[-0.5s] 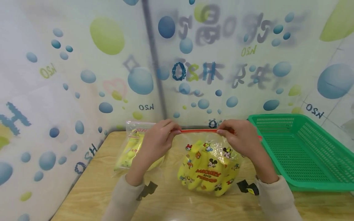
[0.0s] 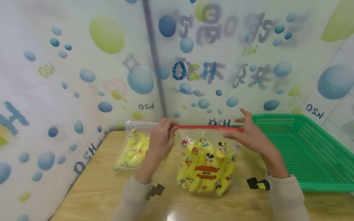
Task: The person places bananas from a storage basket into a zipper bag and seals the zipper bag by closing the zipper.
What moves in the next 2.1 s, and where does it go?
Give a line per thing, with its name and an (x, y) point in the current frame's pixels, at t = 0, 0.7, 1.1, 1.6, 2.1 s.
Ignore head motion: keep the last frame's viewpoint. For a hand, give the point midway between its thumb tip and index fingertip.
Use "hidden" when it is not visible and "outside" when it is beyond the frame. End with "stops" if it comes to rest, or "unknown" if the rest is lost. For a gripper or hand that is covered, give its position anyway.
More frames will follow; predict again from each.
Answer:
Mickey zipper bag with bananas: (207, 162) (203, 159) (202, 156) (202, 152) (202, 146)
left hand: (175, 127) (170, 124) (174, 137) (185, 150) (183, 147)
right hand: (229, 121) (218, 149) (217, 149) (217, 139) (218, 139)

